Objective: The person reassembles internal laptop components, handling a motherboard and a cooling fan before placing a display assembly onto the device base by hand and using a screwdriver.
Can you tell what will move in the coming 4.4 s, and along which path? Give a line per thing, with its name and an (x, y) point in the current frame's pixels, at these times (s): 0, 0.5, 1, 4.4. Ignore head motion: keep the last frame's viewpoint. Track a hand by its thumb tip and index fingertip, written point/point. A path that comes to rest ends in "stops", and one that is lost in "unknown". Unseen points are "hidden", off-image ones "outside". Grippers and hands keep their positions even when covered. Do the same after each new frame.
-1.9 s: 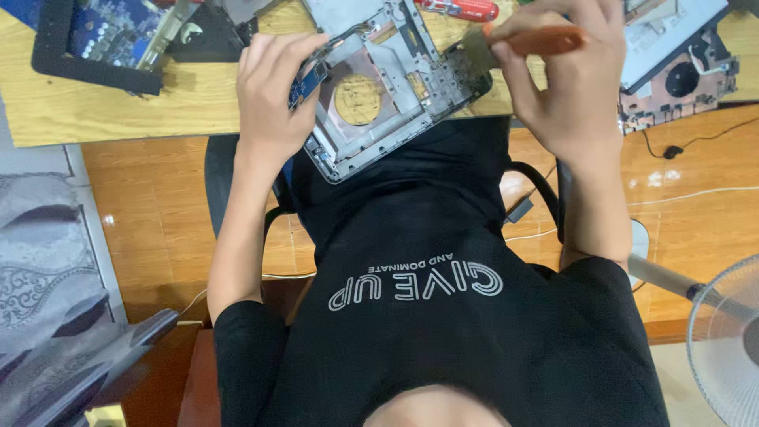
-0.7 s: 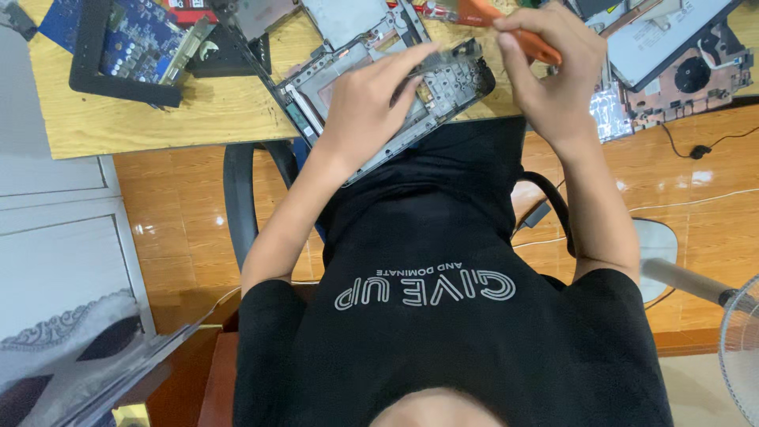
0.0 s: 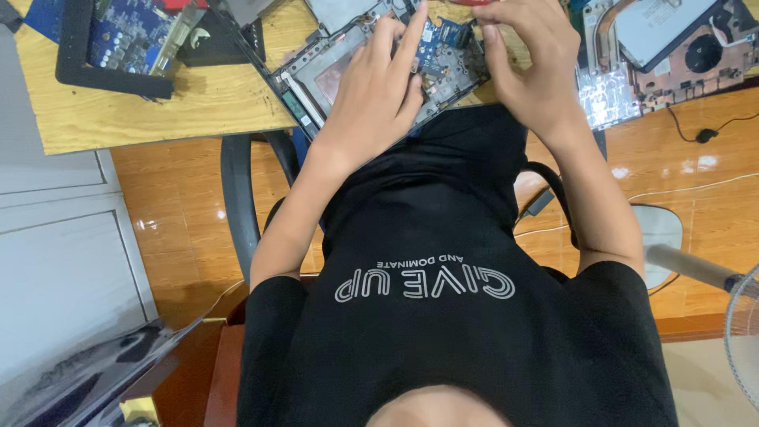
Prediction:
small blue circuit board: (442, 50) (444, 52) (456, 67) (443, 55)
left hand: (416, 76)/(421, 8) (427, 87)/(415, 17) (440, 113)/(436, 53) (442, 108)/(433, 64)
right hand: (502, 31)/(487, 17) (490, 44)/(487, 30) (487, 40)/(488, 30) (494, 53)/(482, 42)

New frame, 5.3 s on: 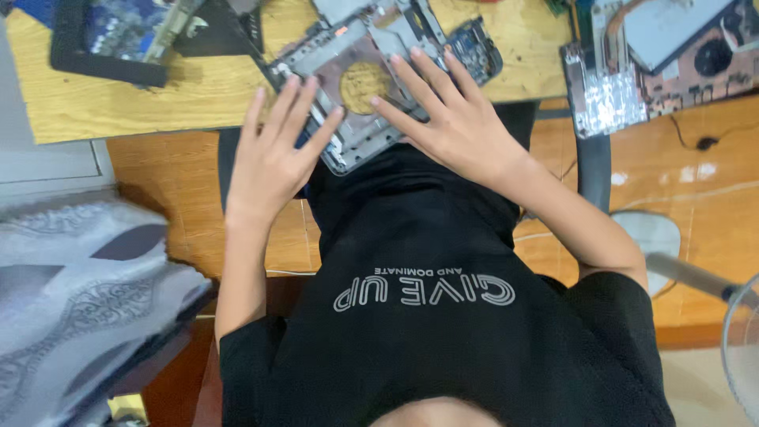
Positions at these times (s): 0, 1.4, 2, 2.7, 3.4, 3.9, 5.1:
grey laptop base chassis: (350, 42) (352, 33) (304, 94) (385, 117) (391, 65) (392, 60) (396, 53)
copper heat pipe heatsink: (619, 36) (619, 36) (619, 36) (619, 36) (619, 36) (619, 36) outside
left hand: (313, 137)/(341, 100) (284, 86)/(297, 72) (352, 182)/(376, 171) (424, 201)/(465, 195) (401, 142)/(441, 131) (412, 145)/(432, 120) (494, 134)/(491, 80)
right hand: (408, 133)/(372, 97) (415, 95)/(392, 91) (441, 106)/(436, 96) (569, 111)/(492, 59) (517, 130)/(514, 58) (457, 165)/(455, 74) (623, 61)/(650, 16)

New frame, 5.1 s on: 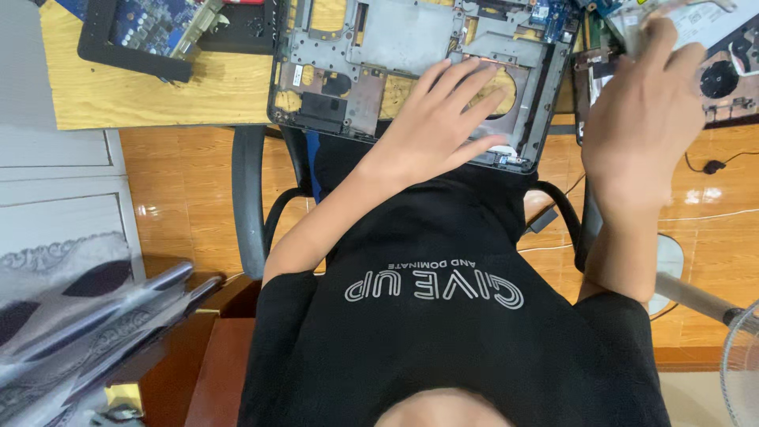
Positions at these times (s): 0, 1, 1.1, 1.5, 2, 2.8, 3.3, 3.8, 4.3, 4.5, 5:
grey laptop base chassis: (409, 59) (379, 56) stops
copper heat pipe heatsink: (658, 14) (314, 70) (325, 74) (331, 67) (320, 65) (335, 66) (328, 66) (328, 61) (331, 65) stops
left hand: (501, 142)/(500, 90) (297, 36)/(285, 1) (308, 37)/outside (312, 28)/(295, 10) (280, 23)/(284, 12) (329, 79)/(307, 29) (313, 67)/(298, 44) (313, 68)/(298, 47) (309, 67)/(295, 55) (310, 65)/(299, 61) (307, 65)/(306, 59)
right hand: (626, 78)/(653, 36) (408, 142)/(435, 55) (410, 146)/(440, 59) (387, 162)/(381, 119) (380, 117)/(358, 89) (380, 115)/(385, 42) (361, 133)/(353, 71) (365, 131)/(347, 89) (395, 113)/(378, 87) (386, 127)/(365, 104) (375, 141)/(360, 104)

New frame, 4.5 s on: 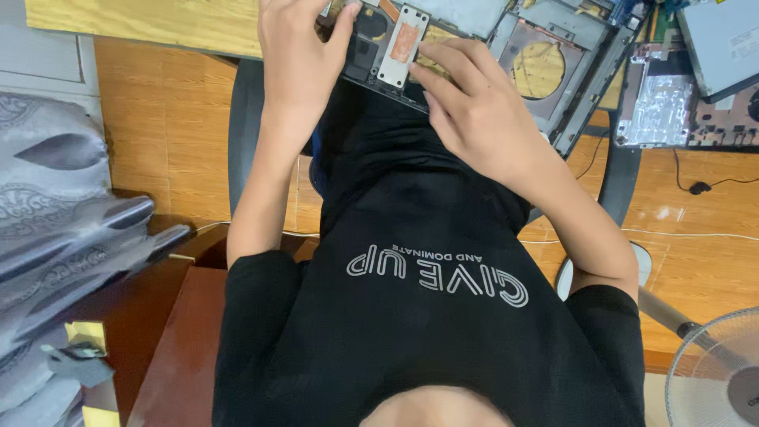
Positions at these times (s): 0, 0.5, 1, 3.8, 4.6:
copper heat pipe heatsink: (391, 17) (393, 17) (398, 22) (410, 43) (406, 43)
left hand: (355, 7)/outside (354, 5)/outside (355, 31)/(360, 3) unknown
right hand: (432, 99)/(417, 67) (414, 112)/(409, 66) (410, 135)/(401, 81) (424, 116)/(414, 70) (425, 109)/(410, 77)

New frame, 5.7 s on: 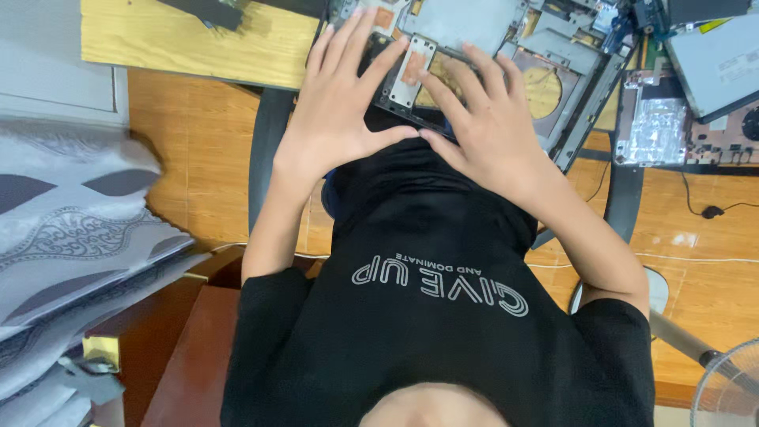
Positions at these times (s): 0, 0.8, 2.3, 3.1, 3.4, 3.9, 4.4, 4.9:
grey laptop base chassis: (480, 42) (503, 39) (509, 49) (495, 49) stops
left hand: (413, 132)/(403, 39) (400, 114)/(414, 43) (452, 156)/(465, 76) (522, 168)/(538, 89) (522, 166)/(537, 87) (521, 167)/(537, 90) (519, 166)/(532, 92) (536, 140)/(546, 83)
right hand: (426, 133)/(421, 80) (454, 129)/(425, 83) (455, 156)/(476, 92) (609, 79)/(658, 49) unknown

